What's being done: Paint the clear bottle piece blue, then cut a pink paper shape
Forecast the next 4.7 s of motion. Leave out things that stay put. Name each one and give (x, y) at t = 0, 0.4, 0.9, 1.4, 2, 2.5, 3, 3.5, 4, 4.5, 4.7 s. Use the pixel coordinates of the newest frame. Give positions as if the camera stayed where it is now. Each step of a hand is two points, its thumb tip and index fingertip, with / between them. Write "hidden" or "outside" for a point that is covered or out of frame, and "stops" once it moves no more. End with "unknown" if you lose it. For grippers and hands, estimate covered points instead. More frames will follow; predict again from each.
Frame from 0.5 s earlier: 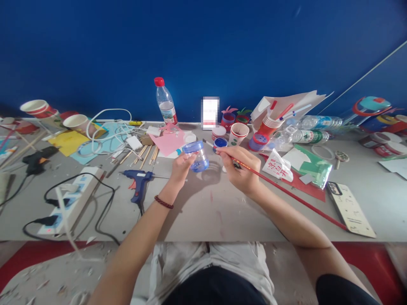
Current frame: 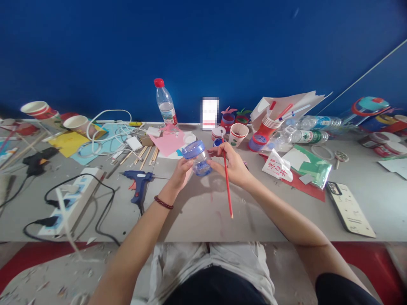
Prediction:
clear bottle piece with blue painted rims: (198, 158) (199, 158) (205, 151) (202, 155) (192, 150) stops
long red paintbrush: (227, 176) (231, 174) (222, 169) (227, 175) (272, 142) (262, 135) (258, 137) (259, 139) (261, 134) (258, 140) (259, 138)
left hand: (195, 160)/(201, 157) (195, 162)/(205, 155) (201, 161)/(203, 149) (199, 157)/(201, 153) (189, 150)/(192, 151) stops
right hand: (208, 162)/(221, 157) (207, 165)/(221, 157) (208, 161)/(219, 158) (212, 157)/(220, 155) (235, 138)/(231, 141) (228, 144)/(230, 149) (223, 147)/(226, 151) (224, 148)/(226, 153) (226, 141)/(230, 148) (219, 150)/(223, 156) (221, 147)/(224, 156)

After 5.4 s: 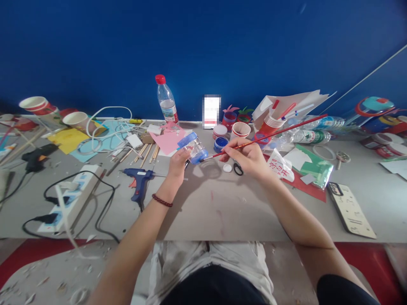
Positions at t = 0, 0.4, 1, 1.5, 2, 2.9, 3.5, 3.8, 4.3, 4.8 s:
long red paintbrush: (262, 138) (265, 134) (259, 144) (272, 135) (258, 143) (254, 143) (266, 136) (253, 145) (268, 135) (256, 141)
right hand: (224, 148)/(226, 154) (227, 142)/(230, 151) (218, 154)/(217, 159) (228, 141)/(231, 148) (218, 151)/(219, 157) (216, 152)/(217, 159) (225, 144)/(227, 149) (215, 154)/(217, 160) (226, 143)/(228, 149) (218, 151)/(220, 156)

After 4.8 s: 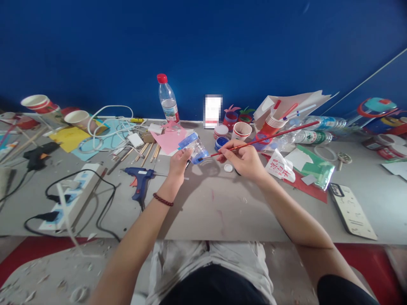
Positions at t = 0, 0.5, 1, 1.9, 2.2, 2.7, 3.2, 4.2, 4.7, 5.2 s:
clear bottle piece with blue painted rims: (193, 148) (193, 148) (192, 148) (192, 149) (191, 148) (190, 147) (189, 147) (178, 147) stops
long red paintbrush: (258, 141) (263, 133) (258, 137) (258, 138) (259, 136) (259, 134) (259, 133) (262, 193) (257, 184) (257, 178)
left hand: (192, 148)/(190, 152) (191, 148)/(190, 150) (187, 149)/(193, 149) (185, 148)/(193, 148) (184, 147)/(193, 147) (183, 147)/(193, 147) (181, 147)/(190, 145) (166, 143)/(185, 148) (162, 145)/(183, 149) (163, 144)/(184, 149)
right hand: (219, 150)/(222, 156) (228, 139)/(232, 146) (230, 143)/(231, 148) (233, 142)/(232, 148) (233, 140)/(232, 147) (236, 137)/(235, 143) (234, 136)/(234, 143) (223, 175)/(215, 167) (220, 175)/(208, 173) (221, 172)/(210, 171)

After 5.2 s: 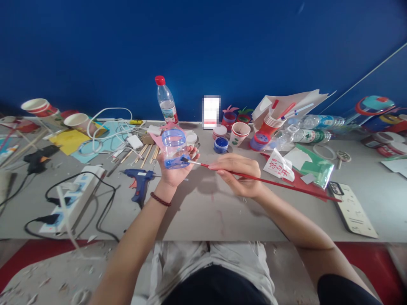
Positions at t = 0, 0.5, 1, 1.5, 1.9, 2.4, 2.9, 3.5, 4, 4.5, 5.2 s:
clear bottle piece with blue painted rims: (175, 148) (174, 148) (178, 148) (179, 148) (180, 148) (182, 149) (183, 148) (184, 148) stops
long red paintbrush: (254, 178) (258, 176) (267, 180) (272, 184) (279, 183) (277, 186) (282, 191) (282, 188) (278, 188) (278, 189) (271, 197)
left hand: (161, 145)/(183, 149) (162, 146)/(182, 149) (164, 145)/(182, 147) (167, 146)/(181, 146) (168, 148)/(183, 146) (171, 148)/(184, 146) (173, 148)/(185, 145) (177, 147)/(186, 144) (179, 149)/(187, 146) stops
right hand: (219, 172)/(208, 172) (223, 169)/(212, 168) (225, 168)/(213, 169) (226, 168)/(214, 169) (227, 167)/(218, 170) (226, 167)/(215, 170) (226, 170)/(216, 174) (227, 168)/(217, 172) (224, 168)/(215, 172) (223, 170)/(215, 175) (219, 171)/(212, 175)

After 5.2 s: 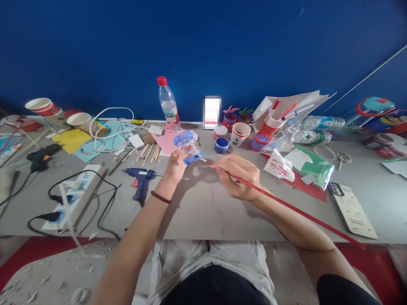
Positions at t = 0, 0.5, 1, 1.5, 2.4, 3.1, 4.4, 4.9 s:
long red paintbrush: (271, 196) (267, 197) (268, 197) (263, 200) (256, 200) (253, 201) (239, 208) (235, 207)
left hand: (183, 149)/(187, 146) (183, 147)/(188, 146) (183, 147)/(187, 148) (184, 146)/(186, 150) (185, 146)/(185, 150) (185, 146)/(185, 150) (188, 147)/(184, 157) (190, 147)/(183, 159)
right hand: (220, 170)/(213, 174) (219, 171)/(213, 174) (218, 171)/(212, 175) (217, 172)/(210, 176) (213, 173)/(207, 175) (210, 174)/(206, 176) (205, 179)/(202, 179) (205, 179)/(200, 179)

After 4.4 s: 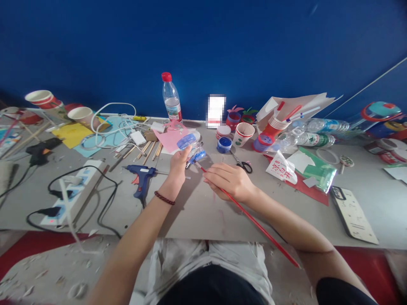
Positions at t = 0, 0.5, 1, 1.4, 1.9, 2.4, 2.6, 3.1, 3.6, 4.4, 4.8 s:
clear bottle piece with blue painted rims: (192, 149) (193, 149) (198, 150) (205, 154) (210, 151) (211, 154) (210, 155) (209, 157) (205, 154) (191, 147) (189, 147)
long red paintbrush: (243, 209) (239, 208) (241, 176) (235, 167) (242, 162) (248, 163) (248, 162) (243, 164) (241, 164) (277, 192) (266, 196)
left hand: (191, 145)/(187, 155) (193, 145)/(185, 157) (199, 148)/(190, 156) (209, 156)/(197, 157) (205, 153)/(199, 155) (205, 160)/(207, 152) (207, 164)/(212, 153) (206, 160)/(209, 154) (206, 157)/(207, 153) (187, 144)/(192, 145) (185, 144)/(192, 145)
right hand: (208, 179)/(205, 179) (208, 179)/(203, 179) (222, 152)/(220, 152) (211, 159)/(224, 154) (216, 156)/(228, 151) (219, 154)/(226, 152) (220, 153)/(227, 151) (217, 156)/(226, 152) (219, 153)/(224, 151) (231, 163)/(224, 164) (224, 169)/(217, 170)

